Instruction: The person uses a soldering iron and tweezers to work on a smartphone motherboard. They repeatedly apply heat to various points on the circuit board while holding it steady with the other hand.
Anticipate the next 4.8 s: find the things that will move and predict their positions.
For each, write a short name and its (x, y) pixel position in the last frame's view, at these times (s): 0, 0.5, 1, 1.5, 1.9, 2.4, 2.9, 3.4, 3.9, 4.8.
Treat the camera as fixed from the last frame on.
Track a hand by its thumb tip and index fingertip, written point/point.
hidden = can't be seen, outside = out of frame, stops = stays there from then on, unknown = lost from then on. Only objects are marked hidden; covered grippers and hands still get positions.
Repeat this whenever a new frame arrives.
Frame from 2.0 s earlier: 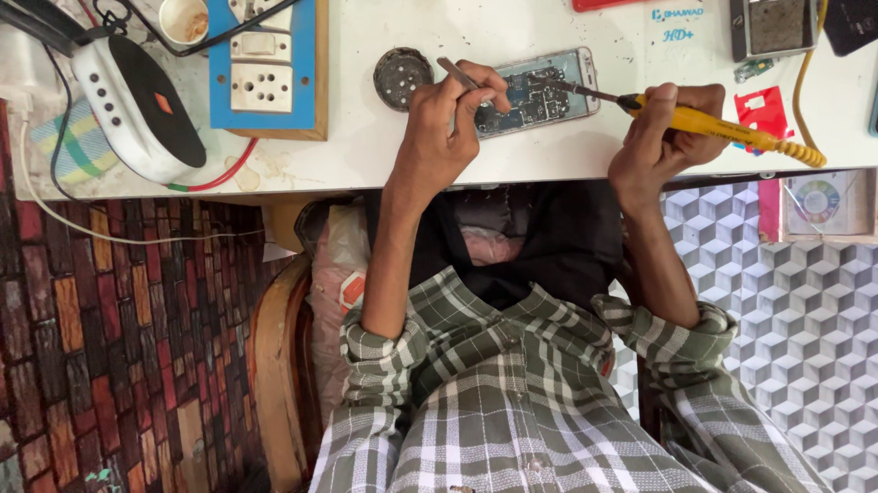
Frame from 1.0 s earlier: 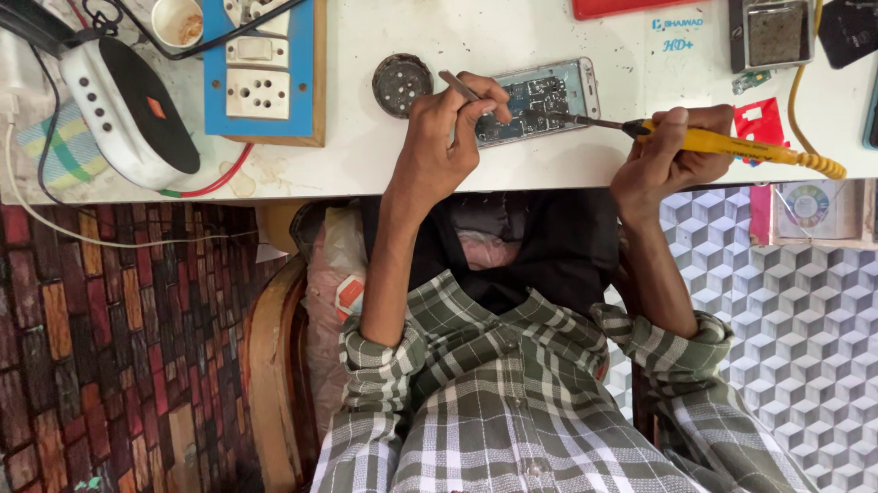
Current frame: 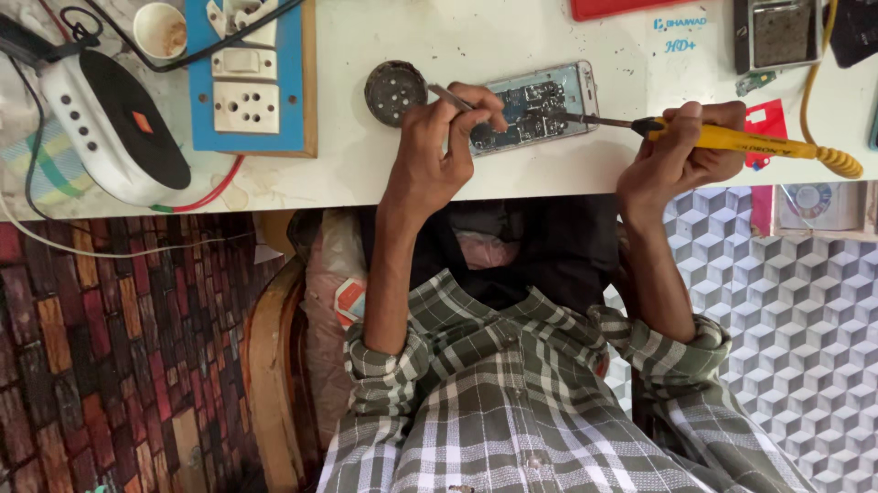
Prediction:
left hand: (468, 113)/(497, 102) (468, 111)/(495, 98) (468, 112)/(498, 96) (474, 110)/(501, 97) (469, 114)/(504, 96) (480, 108)/(501, 101) (476, 110)/(503, 97) (477, 109)/(502, 98) (474, 110)/(499, 99) (494, 100)/(503, 98)

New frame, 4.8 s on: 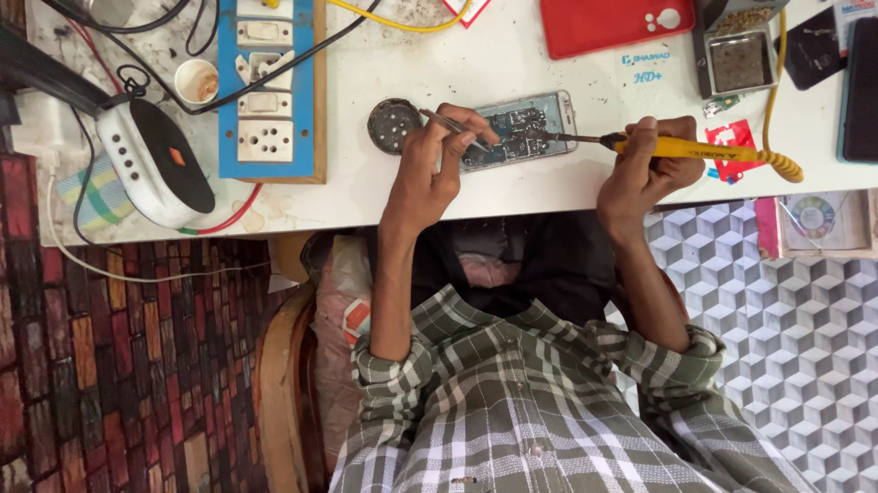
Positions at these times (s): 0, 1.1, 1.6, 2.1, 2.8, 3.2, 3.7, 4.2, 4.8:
left hand: (471, 128)/(481, 126) (451, 128)/(470, 122) (452, 132)/(476, 122) (456, 125)/(475, 125) (458, 132)/(479, 127) stops

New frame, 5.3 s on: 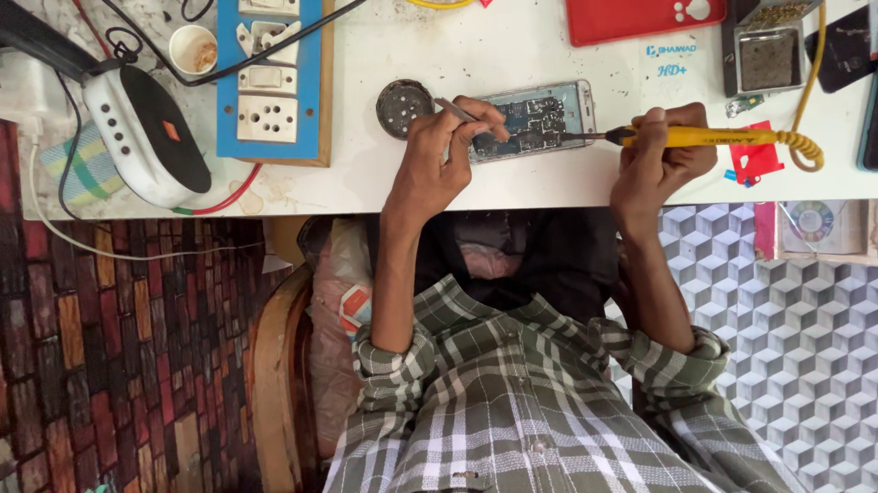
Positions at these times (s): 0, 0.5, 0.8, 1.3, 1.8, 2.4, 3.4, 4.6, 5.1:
yellow soldering iron: (678, 136) (694, 135) (689, 132) (695, 136) (699, 129) (697, 132) (696, 130) (693, 127) (695, 121)
right hand: (659, 111)/(651, 132) (683, 105)/(670, 127) (674, 106)/(662, 126) (685, 109)/(665, 131) (690, 101)/(675, 121) (688, 105)/(666, 126) (689, 100)/(665, 120) stops

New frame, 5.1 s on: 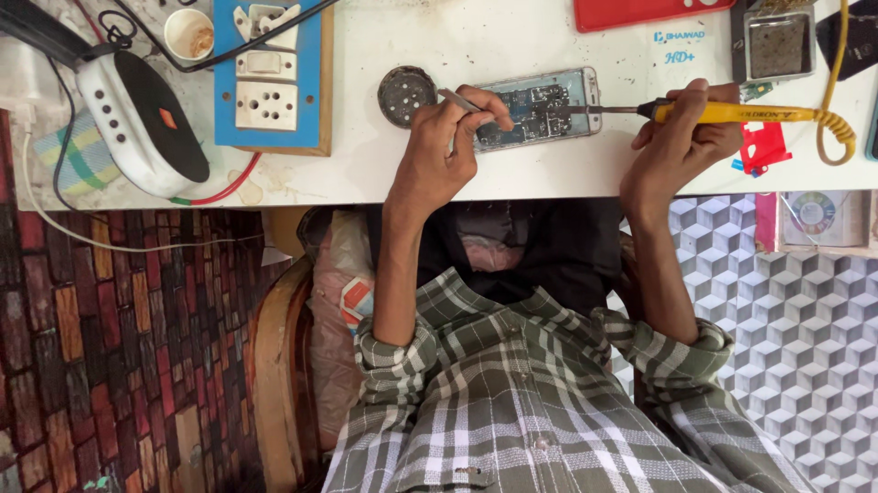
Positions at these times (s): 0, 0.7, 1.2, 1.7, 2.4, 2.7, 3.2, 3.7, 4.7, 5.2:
yellow soldering iron: (708, 112) (706, 106) (704, 110) (723, 103) (729, 103) (724, 104) (718, 103) (719, 103) (722, 99) (727, 104)
metal tweezers: (471, 107) (472, 109) (464, 108) (494, 47) (523, 58) (522, 59) (527, 55) (532, 55) (452, 154) (419, 185)
opened smartphone with exposed motherboard: (535, 110) (535, 110) (535, 110) (535, 110) (544, 106) (546, 108) (542, 104) (542, 100) (546, 93) (546, 93)
left hand: (472, 119)/(497, 108) (474, 115)/(498, 110) (475, 115)/(494, 108) (508, 57)/(524, 54) (542, 108)/(516, 77) (539, 115)/(511, 86) (520, 70)/(513, 59) (524, 82)/(519, 67) (475, 156)/(501, 184) (401, 212)/(446, 222)
right hand: (703, 86)/(676, 109) (702, 85)/(683, 105) (705, 90)/(694, 106) (735, 86)/(714, 100) (725, 82)/(708, 99) (723, 81)/(705, 100) (715, 83)/(708, 104) (715, 85)/(711, 109) (723, 73)/(695, 99) (734, 78)/(711, 99)

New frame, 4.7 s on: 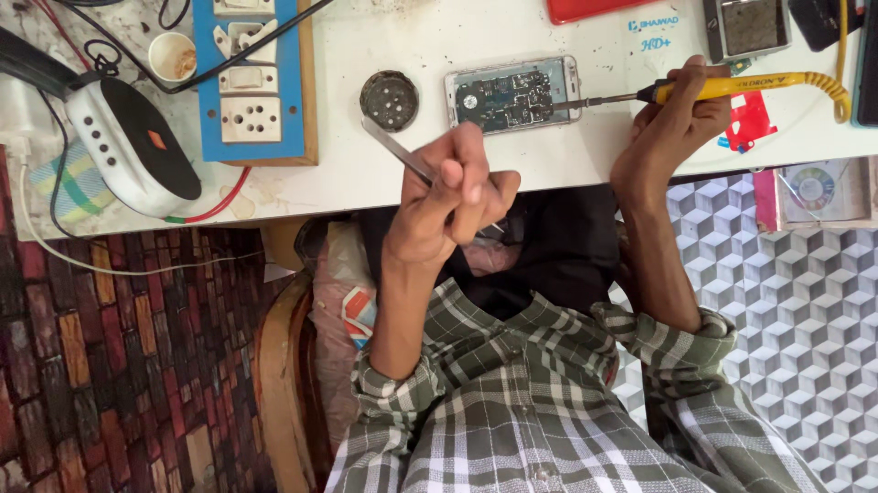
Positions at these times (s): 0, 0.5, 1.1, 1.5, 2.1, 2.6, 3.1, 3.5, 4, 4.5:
yellow soldering iron: (707, 88) (712, 92) (725, 90) (744, 87) (756, 86) (730, 94) (730, 93) (726, 89) (734, 93) (727, 79)
metal tweezers: (418, 167) (392, 198) (388, 182) (469, 150) (462, 88) (466, 86) (465, 82) (467, 86) (456, 86) (462, 91)
left hand: (439, 167)/(471, 193) (373, 226)/(422, 232) (381, 156)/(369, 124) (475, 146)/(480, 148) (493, 86)/(512, 79) (487, 87)/(504, 58) (480, 81)/(495, 65) (480, 89)/(497, 77) (469, 87)/(485, 70) (473, 92)/(488, 72)
right hand: (704, 62)/(679, 90) (717, 66)/(696, 88) (741, 73)/(705, 80) (773, 66)/(727, 71) (784, 66)/(726, 89) (751, 74)/(708, 85) (752, 71)/(707, 92) (747, 72)/(703, 95) (761, 82)/(712, 80) (724, 50)/(706, 71)

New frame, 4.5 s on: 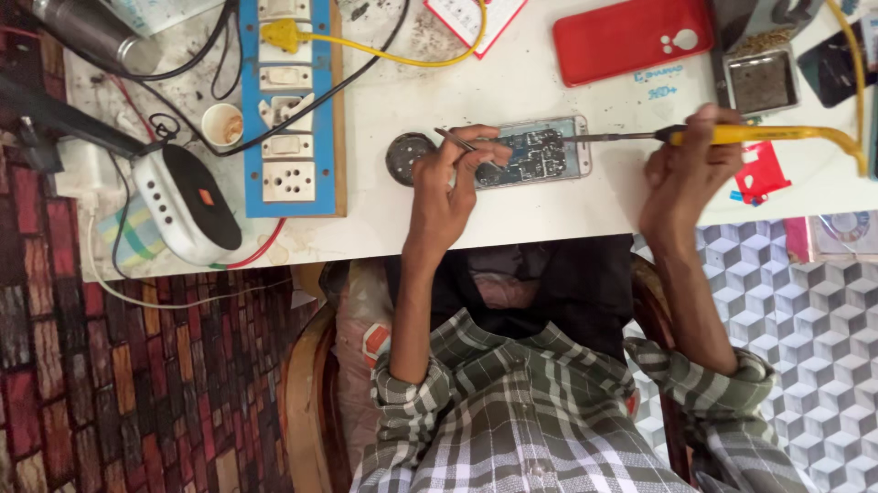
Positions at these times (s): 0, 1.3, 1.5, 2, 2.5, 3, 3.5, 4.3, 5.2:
yellow soldering iron: (716, 134) (720, 148) (720, 146) (721, 151) (731, 153) (711, 145) stops
right hand: (711, 109)/(697, 126) (721, 126)/(703, 143) (725, 123)/(704, 139) (725, 130)/(708, 145) (729, 133)/(719, 150) (711, 124)/(690, 143) (724, 124)/(702, 139) stops

